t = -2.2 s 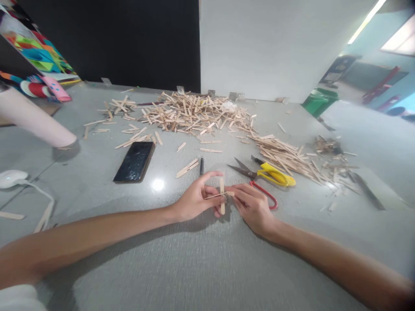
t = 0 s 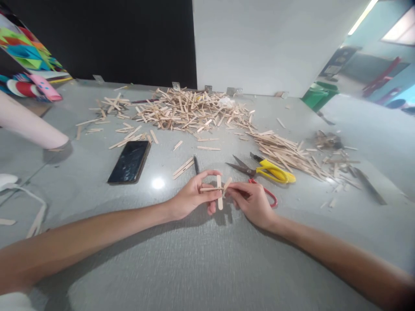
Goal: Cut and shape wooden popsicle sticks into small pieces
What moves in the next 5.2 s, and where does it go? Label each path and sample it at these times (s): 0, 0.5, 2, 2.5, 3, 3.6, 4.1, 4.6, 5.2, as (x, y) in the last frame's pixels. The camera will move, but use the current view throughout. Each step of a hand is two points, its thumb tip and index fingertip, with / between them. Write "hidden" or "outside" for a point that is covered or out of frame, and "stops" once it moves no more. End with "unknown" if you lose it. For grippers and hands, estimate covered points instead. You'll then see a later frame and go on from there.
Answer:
left hand: (225, 192)/(222, 177) (224, 189)/(221, 177) (227, 198)/(217, 188) (227, 196)/(218, 193) (225, 194)/(217, 190) (226, 194)/(217, 189) (224, 192)/(221, 189) (225, 193)/(223, 193) (226, 198)/(225, 181)
right hand: (229, 190)/(220, 190) (231, 185)/(227, 184) (227, 197)/(226, 205) (228, 193)/(229, 204) (228, 196)/(231, 205) (230, 194)/(235, 203) (232, 185)/(227, 184) (224, 196)/(223, 192) (227, 189)/(230, 191)

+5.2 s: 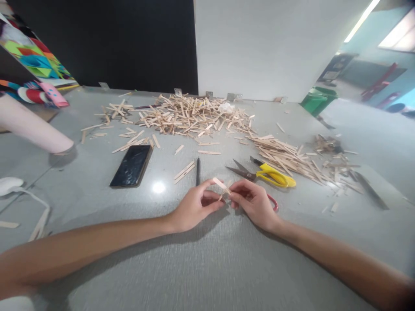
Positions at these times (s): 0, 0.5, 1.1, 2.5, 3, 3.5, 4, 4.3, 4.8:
left hand: (226, 202)/(225, 185) (227, 204)/(226, 194) (228, 211)/(227, 194) (222, 191)/(222, 193) (222, 193)/(224, 194) (222, 193)/(222, 200) (220, 194)/(221, 195) (219, 192)/(218, 189) (222, 195)/(217, 182)
right hand: (227, 193)/(230, 195) (225, 195)/(229, 201) (224, 201)/(227, 207) (226, 199)/(226, 200) (227, 196)/(226, 200) (232, 194)/(231, 191) (232, 193)/(229, 196) stops

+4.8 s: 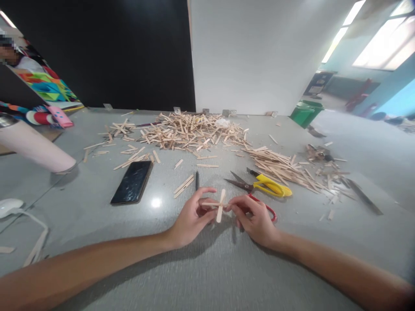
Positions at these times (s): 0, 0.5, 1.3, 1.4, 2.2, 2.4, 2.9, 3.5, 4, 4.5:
left hand: (221, 207)/(216, 194) (221, 208)/(217, 190) (221, 206)/(217, 197) (221, 206)/(218, 197) (218, 208)/(223, 212) (218, 210)/(223, 213) (217, 207)/(216, 201) (216, 209)/(217, 207) (216, 212)/(218, 213) (220, 208)/(218, 208)
right hand: (232, 205)/(229, 208) (231, 206)/(228, 209) (233, 205)/(227, 204) (234, 205)/(227, 203) (234, 203)/(225, 197) (233, 202)/(226, 200) (234, 203)/(229, 194) (224, 217)/(223, 209) (224, 219)/(223, 202) (228, 216)/(226, 202)

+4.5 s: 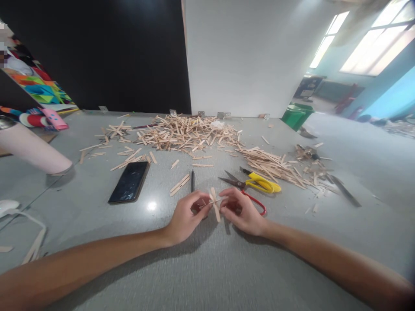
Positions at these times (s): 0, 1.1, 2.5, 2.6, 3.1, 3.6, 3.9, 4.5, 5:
crossed popsicle stick assembly: (215, 204) (197, 168) hidden hidden hidden hidden hidden hidden hidden
black pen: (193, 181) (193, 181) (193, 181) (193, 181) (193, 181) (193, 181) (193, 181) (178, 161) (172, 165)
left hand: (214, 204)/(212, 204) (195, 169)/(196, 171) (192, 137)/(220, 149) (180, 131)/(207, 139) (172, 113)/(205, 118) (199, 149)/(201, 141) (193, 178)/(191, 172) (180, 173)/(178, 167) (185, 186)/(185, 180)
right hand: (221, 211)/(220, 198) (220, 247)/(224, 250) unknown

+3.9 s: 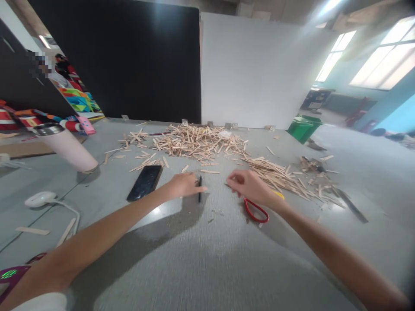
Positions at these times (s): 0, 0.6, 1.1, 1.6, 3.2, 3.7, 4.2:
black pen: (200, 189) (188, 166) (183, 169) stops
notched popsicle stick: (189, 190) (189, 190) (192, 186) (188, 222) (221, 212) (221, 175) (244, 206)
left hand: (201, 183)/(199, 177) (189, 178)/(188, 172) (193, 190)/(193, 184) (174, 216)/(180, 221) (213, 213)/(211, 219) (228, 180)/(229, 172) (240, 214)/(238, 210)
right hand: (229, 182)/(231, 185) (253, 195)/(255, 189) stops

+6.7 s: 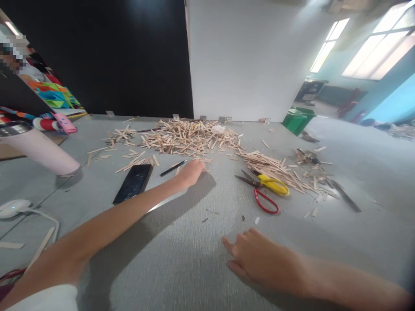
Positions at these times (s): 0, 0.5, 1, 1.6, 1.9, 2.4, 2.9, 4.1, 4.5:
notched popsicle stick: (213, 185) (210, 175) (219, 209) (221, 213) stops
wooden popsicle stick: (205, 160) (205, 160) (205, 160) (205, 158) (206, 157) (208, 158) (214, 169) stops
wooden popsicle stick: hidden hidden hidden hidden hidden hidden (207, 158) (196, 159) (213, 200)
right hand: (232, 260)/(228, 248) (230, 228)/(239, 237) (236, 204)/(238, 214) (239, 210)/(241, 219) (238, 210)/(240, 219) (238, 210)/(240, 219) (238, 211)/(239, 219) (235, 208)/(236, 212) (231, 206)/(236, 219)

